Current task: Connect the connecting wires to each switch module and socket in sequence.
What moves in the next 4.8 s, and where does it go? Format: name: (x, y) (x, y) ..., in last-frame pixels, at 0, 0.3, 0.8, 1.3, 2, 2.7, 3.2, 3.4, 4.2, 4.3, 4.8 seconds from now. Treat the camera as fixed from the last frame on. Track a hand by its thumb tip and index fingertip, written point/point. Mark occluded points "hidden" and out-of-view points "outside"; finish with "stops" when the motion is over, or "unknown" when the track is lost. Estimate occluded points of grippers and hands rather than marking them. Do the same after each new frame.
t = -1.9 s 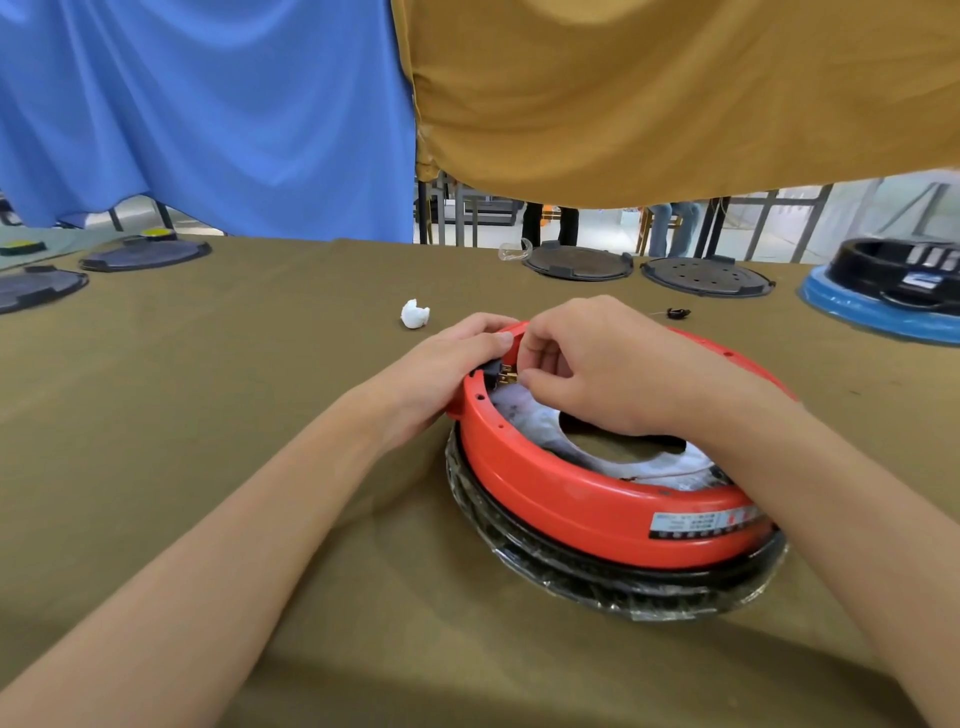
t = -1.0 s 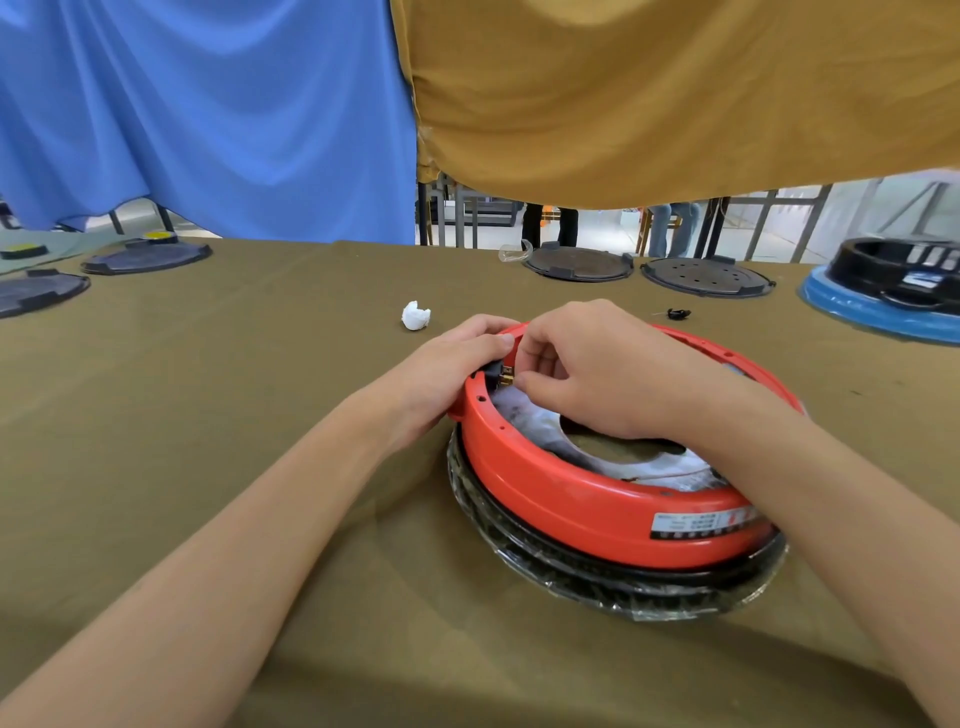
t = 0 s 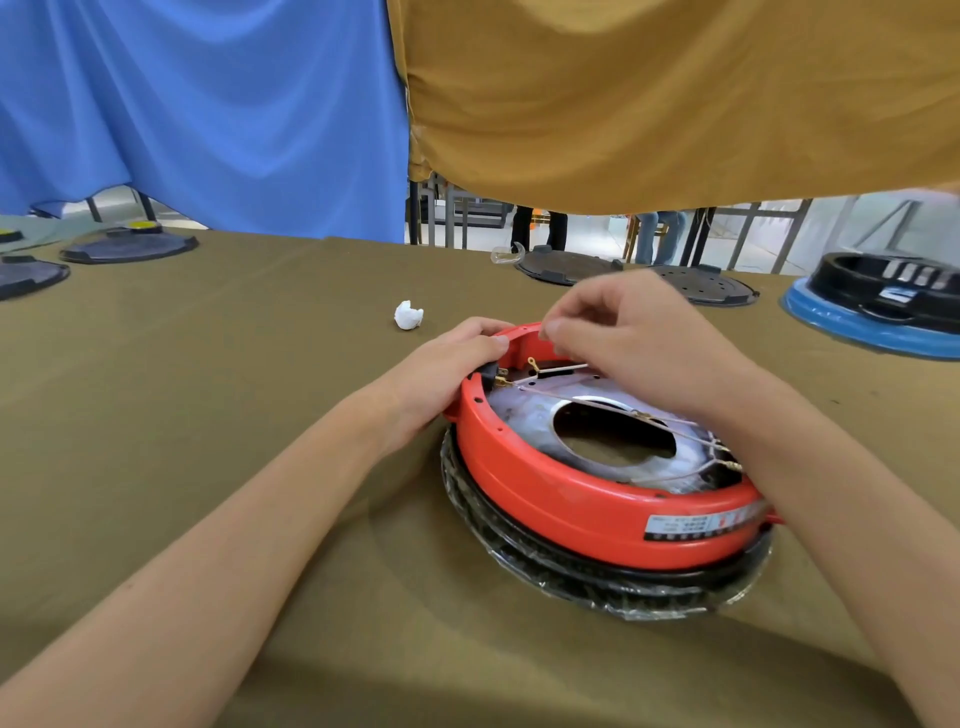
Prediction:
red round cooker base: (607, 458) (611, 456) (607, 461) (607, 462) (583, 448) (585, 454) (589, 455) (589, 456) (546, 462) (546, 463) (555, 468)
green and yellow screwdriver: hidden hidden hidden hidden hidden hidden hidden hidden (706, 367) (700, 399) (643, 369)
left hand: (502, 341)/(528, 338) (506, 343)/(533, 340) (508, 355)/(530, 343) (500, 355)/(524, 347) (494, 348)/(517, 327) (480, 354)/(516, 331) (486, 355)/(515, 334) (484, 355)/(516, 333) (445, 366)/(484, 339) (446, 365)/(485, 341) (453, 369)/(488, 342)
right hand: (547, 324)/(540, 342) (589, 299)/(577, 313) (521, 393)/(520, 396) (519, 373)/(525, 399) (790, 285)/(769, 301) (780, 401)/(802, 420) (786, 373)/(785, 388) (756, 384)/(772, 395) (712, 374)/(717, 365) (685, 411)/(684, 384) (716, 390)/(712, 400)

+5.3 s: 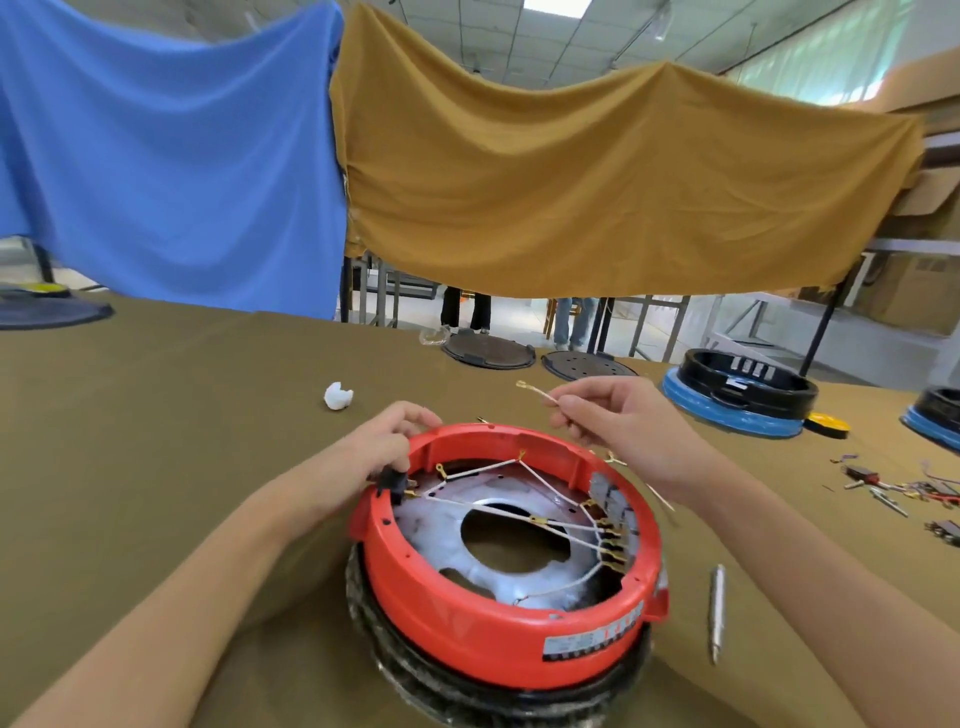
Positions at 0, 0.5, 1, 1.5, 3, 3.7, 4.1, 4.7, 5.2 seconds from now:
short white wire with brass terminals: (543, 393) (481, 382) (489, 395) (489, 405) (488, 421) stops
left hand: (394, 464)/(436, 435) (468, 382)/(474, 383) (470, 394)/(484, 388) (469, 408)/(482, 406) (476, 426)/(488, 409) (478, 429)/(483, 427) (477, 421)/(483, 417) (481, 418)/(484, 414) (482, 419)/(486, 409)
right hand: (560, 403)/(544, 401) (480, 384)/(478, 389) (491, 395)/(485, 410) (485, 407)/(481, 414) (487, 426)/(477, 437) (485, 430)/(486, 442) (486, 425)/(479, 432) (487, 423)/(482, 429) (486, 417)/(482, 429)

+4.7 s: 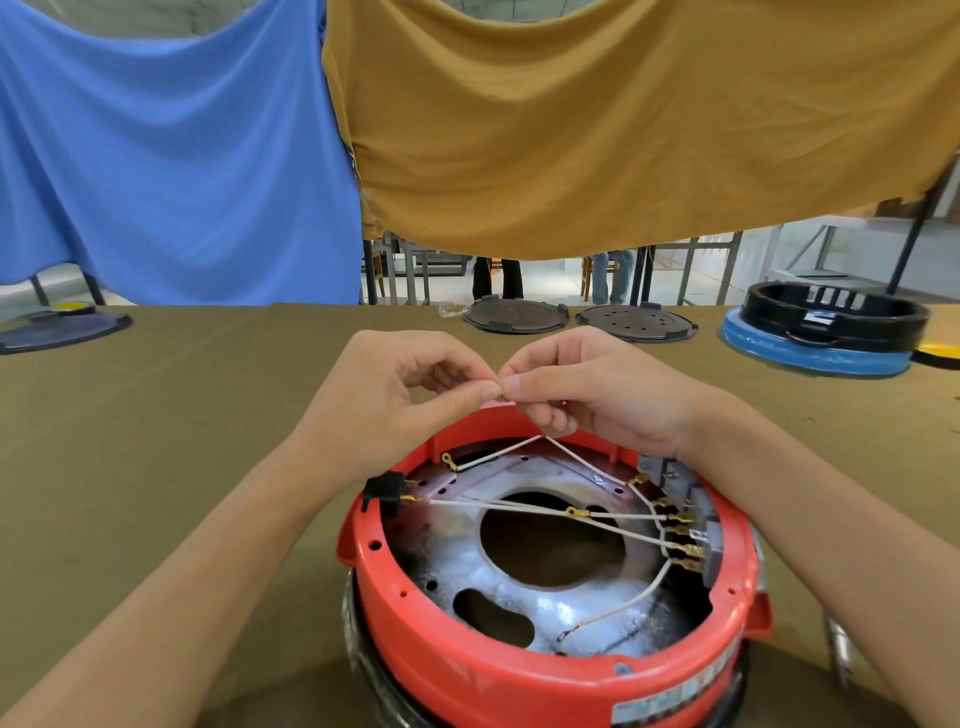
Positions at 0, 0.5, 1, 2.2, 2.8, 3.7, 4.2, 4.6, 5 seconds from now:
short white wire with brass terminals: (502, 392) (502, 391) (499, 392) (486, 405) (420, 479) (409, 490) stops
left hand: (492, 391)/(496, 385) (493, 391)/(497, 378) (486, 396)/(495, 387) (461, 386)/(473, 370) (457, 410)/(477, 416) stops
right hand: (502, 395)/(497, 404) (500, 388)/(496, 404) (500, 396)/(498, 408) (491, 403)/(490, 415) (434, 468)/(438, 487) (419, 480)/(423, 494) (410, 461)/(417, 482) (429, 480)/(431, 497) (423, 479)/(424, 496)

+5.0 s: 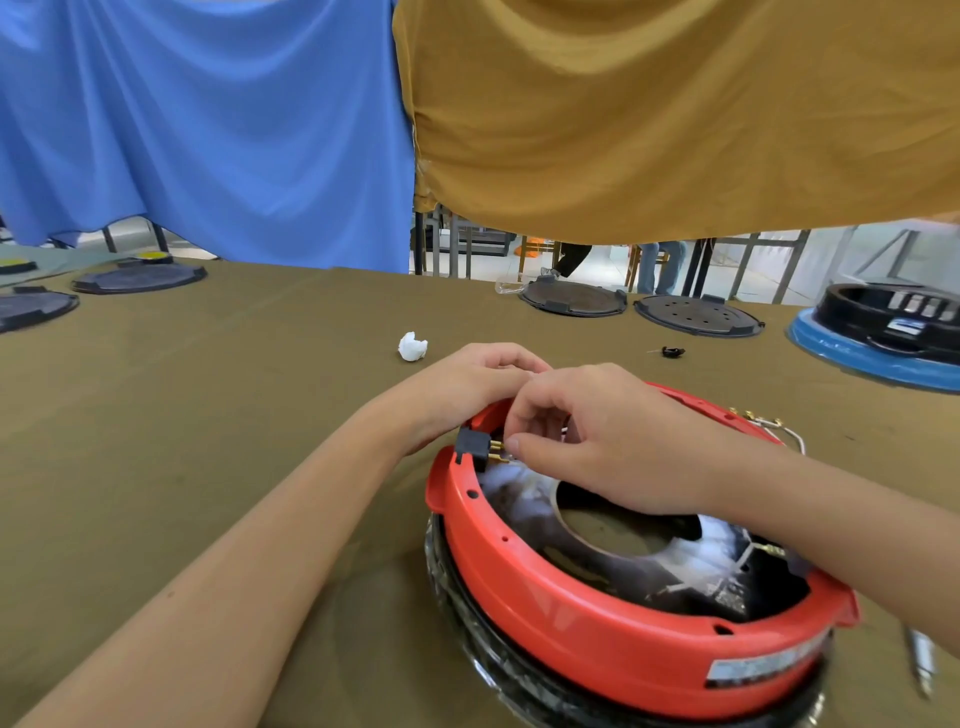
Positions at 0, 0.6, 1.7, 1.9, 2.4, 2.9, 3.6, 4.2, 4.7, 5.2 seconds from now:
red round cooker base: (638, 552) (638, 553) (638, 552) (639, 551) (635, 548) (622, 538) (595, 537) (610, 539) (614, 539) (603, 547)
short white wire with brass terminals: (504, 446) (504, 446) (555, 449) stops
bent white wire with three brass terminals: hidden hidden hidden hidden hidden hidden (781, 428) (790, 412) (765, 378) (775, 350)
left hand: (534, 382)/(552, 387) (536, 381)/(555, 385) (531, 389)/(553, 392) (538, 382)/(554, 390) (541, 380)/(559, 380) (529, 386)/(567, 375) (524, 393)/(555, 367) (532, 395)/(563, 370) (532, 398)/(564, 379) (515, 396)/(536, 377)
right hand: (508, 440)/(508, 457) (506, 437)/(508, 453) (502, 415)/(504, 442) (517, 409)/(514, 432) (595, 349)/(581, 367) (707, 365)/(692, 363) (769, 392)/(771, 380) (790, 383)/(779, 367) (773, 363)/(763, 352) (795, 343)/(791, 335)

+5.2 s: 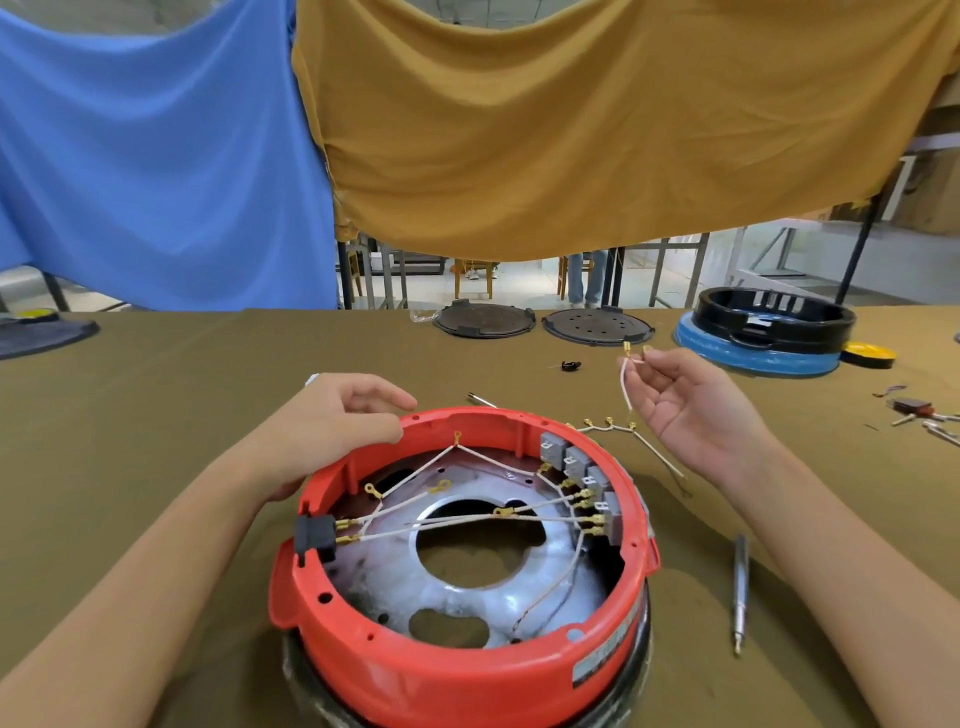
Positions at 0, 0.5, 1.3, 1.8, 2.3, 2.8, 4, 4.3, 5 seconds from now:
red round cooker base: (470, 570) (507, 575) (509, 584) (507, 576) (507, 576) (507, 576) (507, 576) (508, 587) (507, 573)
bent white wire with three brass terminals: (626, 365) (587, 333) (527, 361) (485, 398) (486, 415) (462, 419) (483, 417) (470, 391) (464, 424)
left hand: (401, 433)/(419, 413) (440, 432)/(453, 432) (438, 445)/(453, 437) (425, 377)/(436, 392) (451, 383)/(460, 394) (458, 390)/(450, 407) (453, 388)/(452, 415) (437, 432)/(463, 423) (415, 434)/(443, 422)
right hand: (641, 357)/(637, 350) (609, 353)/(599, 348) (562, 374)/(555, 359) (486, 371)/(479, 359) (473, 383)/(462, 364) (466, 390)/(450, 361) (466, 398)/(464, 395) (484, 391)/(482, 392) (476, 428)/(472, 425)

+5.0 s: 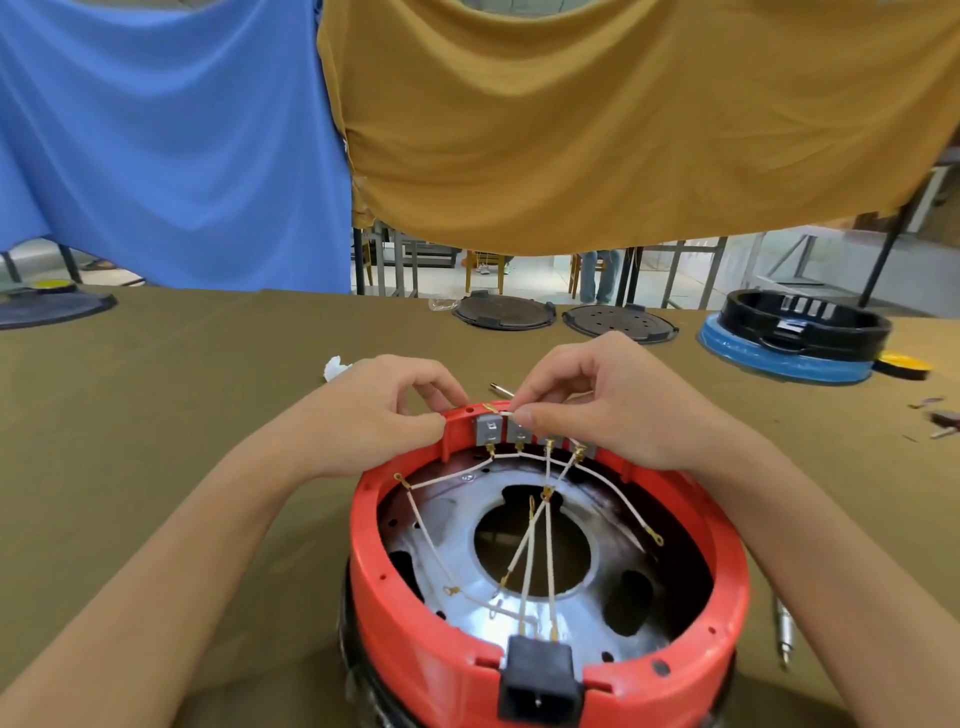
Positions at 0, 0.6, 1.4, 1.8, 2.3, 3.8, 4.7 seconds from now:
bent white wire with three brass terminals: (502, 411) (505, 440) (507, 449) (502, 440) (506, 446) (503, 440) (517, 439)
left hand: (447, 420)/(477, 409) (485, 443)/(477, 439) (498, 465)/(477, 464) (498, 441)/(484, 454) (502, 447)/(486, 454) (499, 432)/(469, 417) (499, 439)/(507, 405)
right hand: (513, 416)/(510, 413) (515, 438)/(510, 437) (515, 449)/(526, 443) (512, 441)/(517, 439) (519, 442)/(511, 436) (514, 430)/(503, 431) (533, 415)/(540, 404)

